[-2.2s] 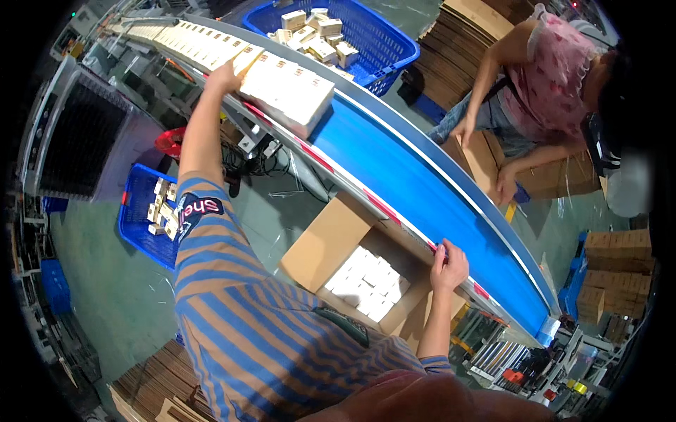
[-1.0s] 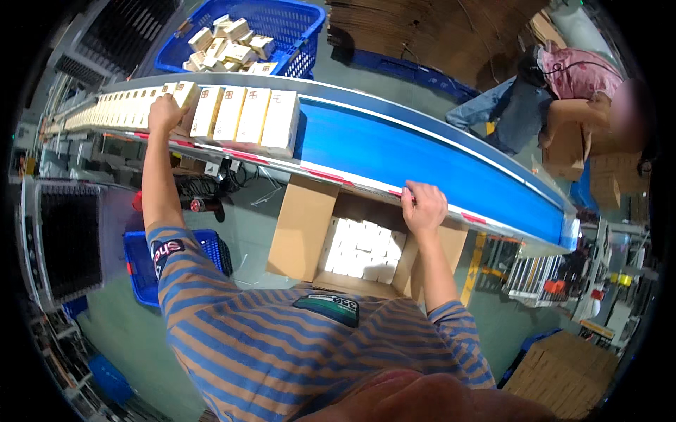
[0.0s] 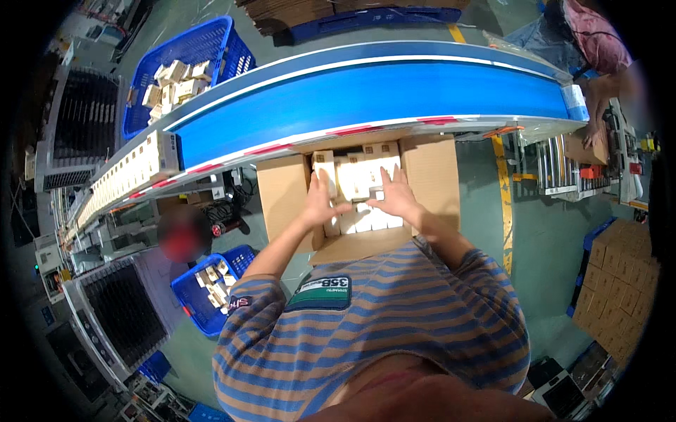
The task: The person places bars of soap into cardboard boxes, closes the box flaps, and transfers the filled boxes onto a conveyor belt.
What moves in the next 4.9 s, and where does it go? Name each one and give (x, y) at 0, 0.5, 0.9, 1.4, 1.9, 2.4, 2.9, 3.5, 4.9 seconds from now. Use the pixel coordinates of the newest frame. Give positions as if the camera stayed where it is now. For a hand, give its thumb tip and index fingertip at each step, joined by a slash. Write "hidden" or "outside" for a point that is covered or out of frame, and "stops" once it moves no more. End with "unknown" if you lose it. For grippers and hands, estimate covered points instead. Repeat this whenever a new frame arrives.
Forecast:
stacked bunch of cream soap packs: (148, 161) (148, 161) (148, 161) (156, 154) (202, 131) (119, 151) (171, 133) (355, 191) (361, 216)
row of cream soap packs: hidden hidden hidden hidden hidden (133, 169) (133, 169) (133, 169) (191, 148)
left hand: (346, 208)/(323, 170) (367, 175)/(368, 160) (365, 204)/(361, 174) (188, 138)/(168, 136) (208, 119)/(197, 107) (117, 159)/(117, 158) (155, 145)/(164, 140) (293, 196)/(301, 182) (152, 140)/(150, 153)
right hand: (371, 202)/(382, 165) (362, 165)/(366, 156) (369, 200)/(367, 170) (318, 120)/(318, 103) (284, 111)/(300, 77) (149, 133)/(158, 109) (218, 107)/(225, 93) (423, 179)/(413, 164) (319, 131)/(324, 114)

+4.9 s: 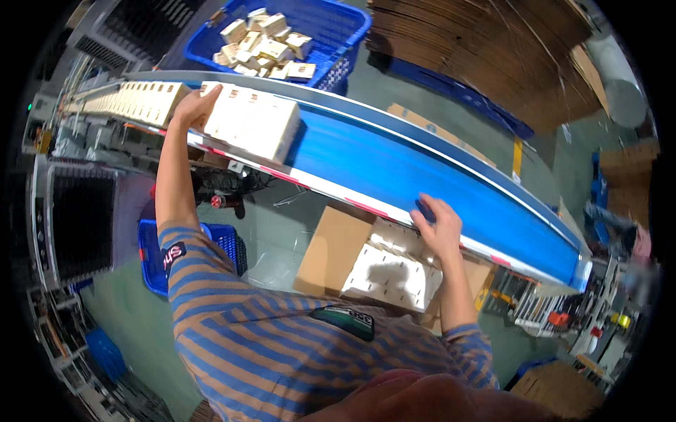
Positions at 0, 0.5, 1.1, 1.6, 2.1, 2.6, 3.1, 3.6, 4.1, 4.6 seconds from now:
brown cardboard box: (391, 266) (391, 266) (391, 266) (396, 272) (388, 271) (385, 269) (393, 276) (397, 266) (439, 285) (500, 328)
row of cream soap packs: (251, 120) (446, 183) (403, 247) (401, 251) hidden hidden hidden hidden hidden hidden
left hand: (221, 87)/(206, 96) (412, 191)/(394, 147) (402, 254)/(392, 222) (393, 283)/(402, 255) (361, 310)/(366, 292) (382, 274)/(380, 238) (397, 253)/(394, 251) (372, 227)/(376, 222) (432, 249)/(424, 248) (511, 295)/(500, 297)
right hand: (414, 212)/(423, 196) (486, 216)/(506, 198) (423, 260)/(430, 243) (415, 269)/(434, 243) (400, 300)/(411, 287) (399, 290)/(424, 269) (427, 282)/(436, 278) (438, 271)/(458, 272) (484, 313)/(472, 307) (525, 355)/(516, 353)

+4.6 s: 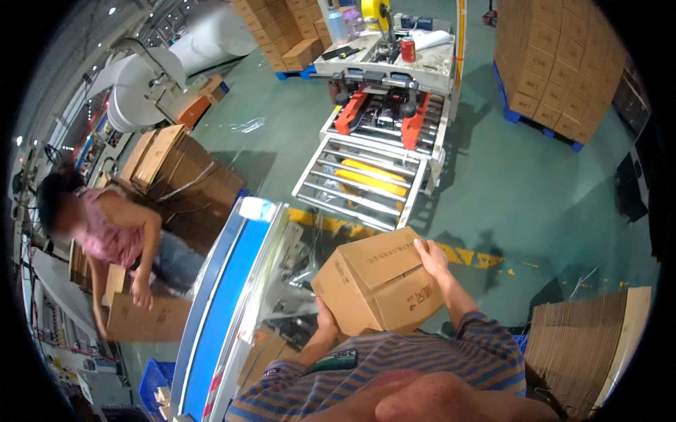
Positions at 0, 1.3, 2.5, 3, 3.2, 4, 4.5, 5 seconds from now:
brown cardboard box: (380, 283) (367, 124) hidden hidden hidden hidden hidden hidden
left hand: (317, 297)/(335, 296) (353, 140)/(336, 151) unknown
right hand: (415, 242)/(425, 243) (359, 129)/(359, 114) unknown

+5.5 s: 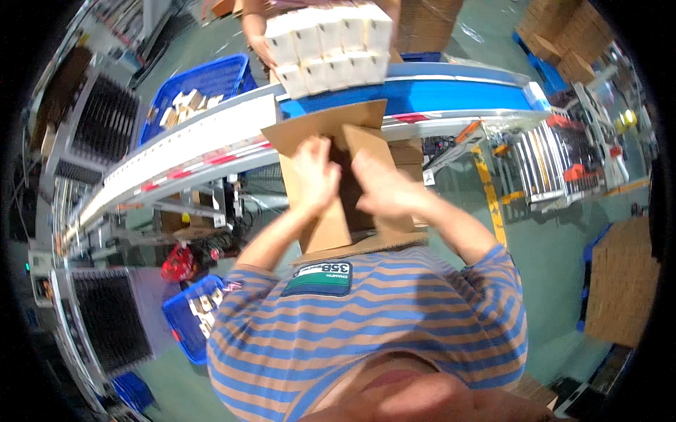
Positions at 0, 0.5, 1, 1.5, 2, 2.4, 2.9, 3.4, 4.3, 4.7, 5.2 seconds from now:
brown cardboard box: (343, 179) (345, 192) (395, 183) (327, 208) (356, 188) (347, 191) (346, 193) (339, 168) (345, 194) (346, 190) (354, 190)
left hand: (329, 161)/(320, 139) (324, 155)/(312, 134) (331, 181)/(321, 173) (359, 253)/(356, 240) (370, 247)/(359, 234) (289, 209)/(262, 192) (312, 209)/(287, 201) (306, 206)/(284, 197) (301, 212)/(279, 206) (301, 210)/(279, 200) (303, 209)/(281, 201)
right hand: (366, 198)/(357, 155) (349, 193)/(352, 163) (446, 161)/(452, 152) (403, 202)/(384, 212) (383, 169)/(400, 143) (419, 177)/(424, 170) (384, 195)/(391, 181) (515, 76)/(287, 31) (538, 328)/(612, 222) (448, 337)/(538, 272) (362, 184)/(379, 151)

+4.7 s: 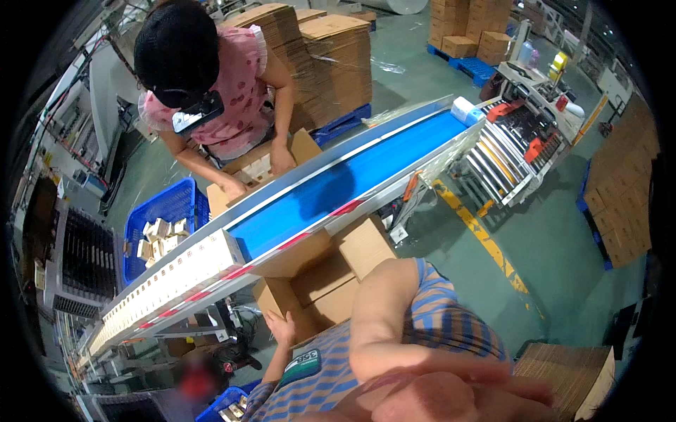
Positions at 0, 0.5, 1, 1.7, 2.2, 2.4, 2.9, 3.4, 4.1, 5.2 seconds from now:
stacked bunch of cream soap packs: hidden hidden hidden (141, 317) (141, 317) (141, 317) (141, 317) (141, 317) (141, 317) (177, 263)
left hand: (288, 314)/(266, 311) (289, 313)/(267, 311) (288, 313)/(266, 310) (288, 313)/(266, 310) (288, 314)/(266, 313) (294, 311)/(272, 309) (297, 307)/(275, 307) (296, 305)/(274, 304) (294, 308)/(271, 307) (211, 258)/(206, 250)
right hand: outside/(429, 403) (331, 278)/(335, 243) (350, 273)/(351, 246) (347, 274)/(356, 247) (340, 272)/(350, 246) (301, 249)/(300, 235) (282, 230)/(288, 218) (285, 225)/(290, 219) (281, 230)/(287, 224) (248, 246)/(259, 212)

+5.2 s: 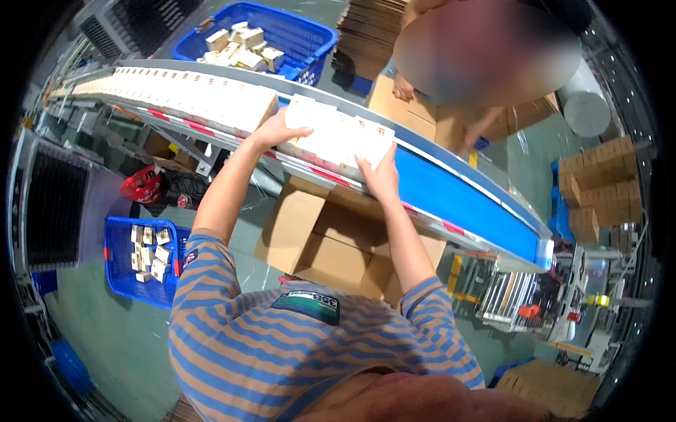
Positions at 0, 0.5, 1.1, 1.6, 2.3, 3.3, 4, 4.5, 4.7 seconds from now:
stacked bunch of cream soap packs: (338, 135) (430, 158) (387, 151) (282, 106) (409, 208) (349, 261) stops
row of cream soap packs: hidden hidden (199, 88) (199, 88) (199, 88) (199, 88) (418, 165) (379, 231) (370, 225)
left hand: (314, 131)/(309, 114) (341, 167)/(324, 125) (368, 150)/(356, 127) (231, 86)/(228, 95) (318, 158)/(345, 157) (309, 162)/(299, 150) (360, 149)/(347, 130) (337, 254)/(341, 211) (345, 262)/(352, 228)
right hand: (355, 159)/(390, 144) (405, 185)/(444, 164) (411, 166)/(417, 158) (334, 122)/(337, 124) (464, 236)/(440, 215) (371, 215)/(372, 202) (420, 174)/(429, 167) (359, 254)/(379, 225) (354, 262)/(361, 231)

